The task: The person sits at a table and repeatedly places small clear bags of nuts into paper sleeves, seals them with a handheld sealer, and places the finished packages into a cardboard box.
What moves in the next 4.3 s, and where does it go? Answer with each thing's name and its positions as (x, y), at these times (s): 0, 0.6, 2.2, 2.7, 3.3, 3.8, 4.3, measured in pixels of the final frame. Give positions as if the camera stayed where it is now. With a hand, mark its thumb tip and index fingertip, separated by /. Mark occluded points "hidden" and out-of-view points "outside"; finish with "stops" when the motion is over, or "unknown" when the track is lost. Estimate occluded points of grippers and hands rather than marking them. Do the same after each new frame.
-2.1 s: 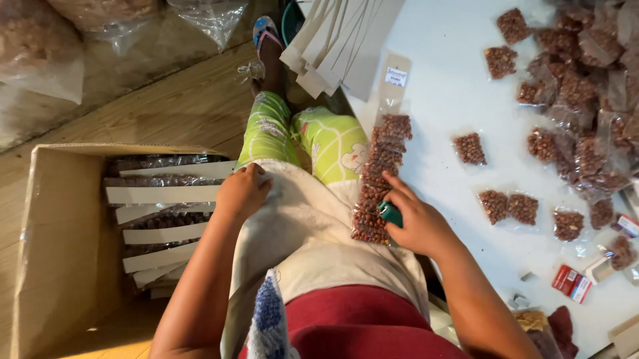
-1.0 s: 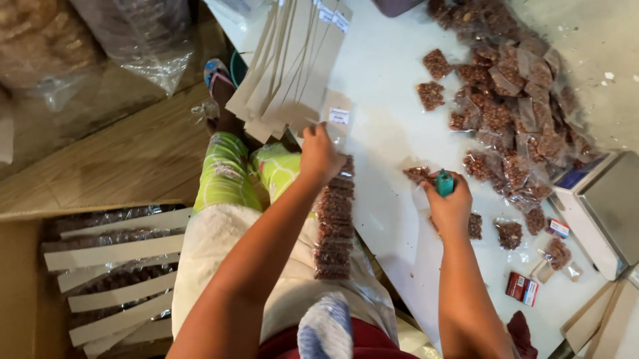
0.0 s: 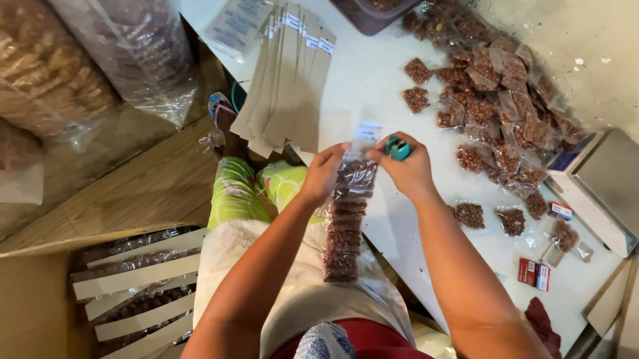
green stapler: (398, 149) (398, 136) hidden (429, 224) (454, 94) (433, 4) (417, 104)
labelled cardboard strip with nut packets: (351, 194) (355, 195) (165, 326) hidden hidden hidden hidden
pile of clear nut packets: (494, 115) (494, 115) (494, 115) (494, 115) (494, 115) (503, 88) (493, 94)
left hand: (349, 145)/(359, 146) (360, 162)/(366, 134) (170, 332)/(162, 315) (198, 238)/(196, 224) (324, 118)/(308, 91) stops
right hand: (367, 155)/(377, 147) (426, 94)/(410, 100) unknown

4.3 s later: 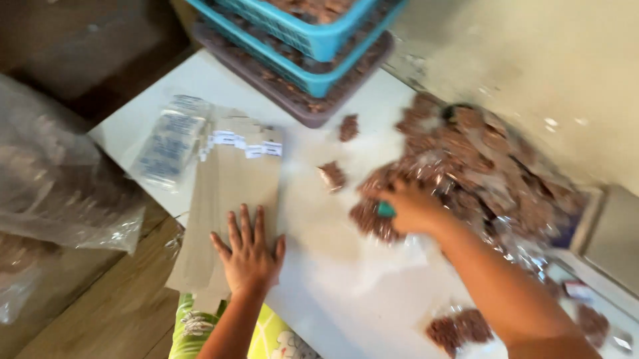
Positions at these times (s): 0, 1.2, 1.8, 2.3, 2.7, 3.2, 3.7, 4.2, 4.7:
green stapler: (385, 208) (437, 247) (382, 354) outside outside outside outside (403, 334) outside
labelled cardboard strip for nut packets: (268, 199) (276, 208) (278, 220) (269, 240) (305, 255) (319, 263) (381, 261) (274, 256) (313, 250)
pile of clear nut packets: (469, 175) (449, 288) (468, 321) stops
small clear nut packet: hidden (359, 325) (356, 355) outside outside outside outside outside hidden
left hand: (284, 238)/(259, 209) (286, 266)/(261, 241) (265, 291)/(255, 282) outside/(286, 347) outside outside outside outside/(287, 343) outside
right hand: (401, 222)/(365, 189) (440, 258)/(433, 226) outside/(381, 351) outside outside outside (354, 344)/(357, 325) (385, 355)/(390, 344) outside

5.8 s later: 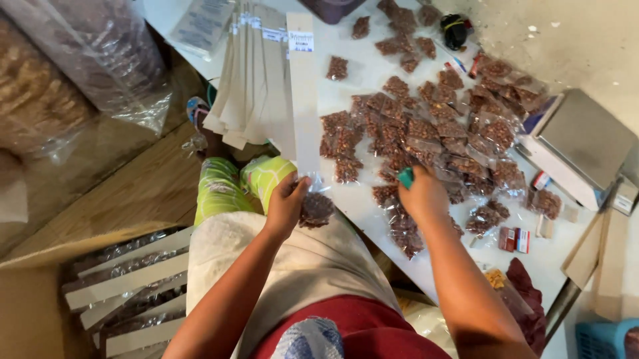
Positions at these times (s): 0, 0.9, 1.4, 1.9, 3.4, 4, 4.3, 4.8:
green stapler: (406, 177) (364, 151) (358, 141) (402, 131) (349, 149) (372, 185) (357, 180) (361, 149)
labelled cardboard strip for nut packets: (305, 110) (334, 90) (366, 81) (329, 135) (358, 110) (302, 157) (320, 146) (327, 141)
small clear nut packet: (315, 217) hidden hidden (327, 233) hidden (318, 244) (327, 241) (325, 235)
small clear nut packet: hidden (328, 190) (329, 181) (330, 207) hidden hidden hidden hidden
small clear nut packet: hidden (353, 206) (353, 206) (353, 206) (353, 206) (355, 203) (321, 195) (322, 192)
left hand: (306, 178)/(306, 172) (323, 167)/(327, 158) (321, 166)/(326, 144) (327, 184)/(324, 179) (331, 178)/(330, 155) (307, 180)/(305, 183) (313, 168)/(318, 164) (317, 177)/(318, 164)
right hand: (395, 184)/(410, 174) (337, 159)/(345, 158) (373, 101)/(357, 114) (380, 145)/(393, 144) (363, 115)/(354, 118) (357, 199)/(365, 189) (336, 190)/(347, 191) (332, 151)/(345, 155)

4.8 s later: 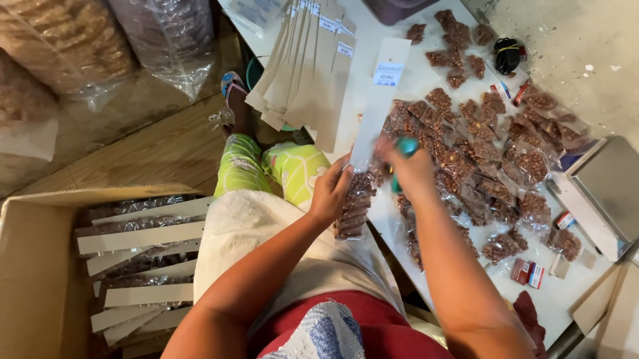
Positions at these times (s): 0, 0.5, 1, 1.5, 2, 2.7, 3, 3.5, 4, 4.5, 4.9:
green stapler: (404, 152) (397, 154) (476, 174) (438, 177) (403, 157) (423, 163) (459, 192) (457, 183) (402, 159) (393, 144) (423, 148)
labelled cardboard strip for nut packets: (369, 138) (397, 145) (344, 163) (360, 160) (371, 154) (363, 166) (357, 166) (353, 164) (371, 157) (375, 158) (370, 155)
small clear nut packet: (348, 229) (343, 239) (339, 247) (342, 248) (344, 242) (349, 252) (343, 252) (343, 250) (345, 242) (347, 236) (351, 234)
small clear nut packet: hidden hidden hidden (403, 188) (365, 183) (364, 187) (356, 186) (354, 185) hidden hidden hidden
small clear nut packet: hidden hidden hidden hidden hidden hidden hidden (430, 178) (369, 181) stops
left hand: (352, 171)/(355, 158) (372, 179)/(373, 160) (344, 169)/(343, 169) (358, 173)/(354, 158) (360, 163)/(361, 157) (360, 164)/(357, 160) (358, 161)/(353, 160) (353, 162)/(348, 155) (370, 158)/(368, 152) (362, 165)/(366, 145) (365, 162)/(362, 152)
right hand: (376, 147)/(386, 155) (420, 125)/(397, 135) (447, 182)/(460, 184) (417, 189)/(417, 180) (375, 155)/(388, 156) (402, 172)/(416, 168) (446, 196)/(461, 190) (439, 194)/(451, 182) (374, 156)/(385, 154) (419, 102)/(403, 109) (425, 129)/(419, 133)

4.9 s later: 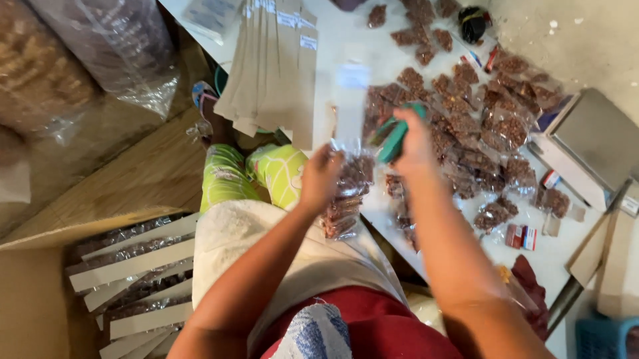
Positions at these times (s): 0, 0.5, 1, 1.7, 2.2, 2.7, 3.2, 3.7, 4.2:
green stapler: (397, 133) (425, 177) (375, 140) (370, 129) (426, 97) (392, 119) (390, 105) (386, 120) (490, 143)
labelled cardboard strip for nut packets: (347, 148) (328, 160) (340, 156) (349, 163) (328, 160) (333, 158) (342, 153) (355, 157) (339, 163)
small clear nut packet: (340, 229) (331, 247) (331, 245) (331, 238) (332, 246) (337, 238) stops
small clear nut packet: (354, 175) (333, 168) hidden hidden hidden hidden hidden hidden hidden
small clear nut packet: hidden (401, 187) (344, 167) (352, 170) (332, 160) hidden hidden hidden hidden
left hand: (342, 156)/(339, 145) (330, 145)/(323, 142) (332, 139)/(339, 136) (345, 154)/(347, 127) (324, 140)/(321, 135) (334, 130)/(332, 123) (337, 128)/(337, 116) (351, 137)/(353, 124) (341, 127)/(334, 124)
right hand: (396, 113)/(391, 118) (409, 185)/(417, 176) (344, 142)/(362, 150) (393, 87)/(378, 95) (416, 108)/(435, 97) (376, 139)/(377, 129) (369, 89)/(374, 100) (400, 83)/(392, 93) (474, 146)/(484, 142)

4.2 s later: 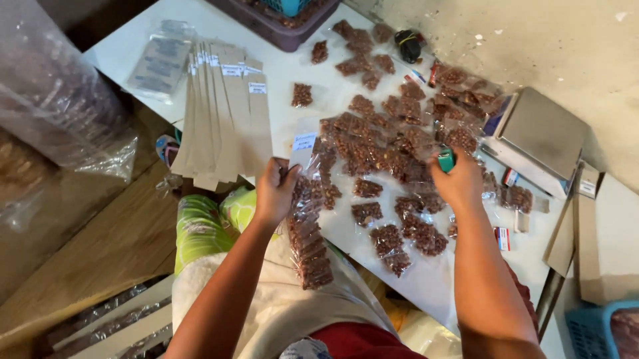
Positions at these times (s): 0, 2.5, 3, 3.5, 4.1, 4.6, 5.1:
green stapler: (445, 160) hidden (385, 177) (380, 188) (358, 166) (326, 177) (327, 166)
labelled cardboard strip for nut packets: (305, 204) outside hidden hidden hidden hidden hidden
labelled cardboard strip: (260, 128) (260, 128) (260, 128) (263, 133) (250, 163) (282, 123) (281, 113)
small clear nut packet: hidden hidden hidden hidden (334, 170) (303, 210) (306, 204)
left hand: (300, 170)/(293, 168) outside (170, 310)/(170, 313) (271, 184)/(252, 171) (259, 209)/(261, 200) (289, 190)/(294, 188) (291, 191)/(292, 183)

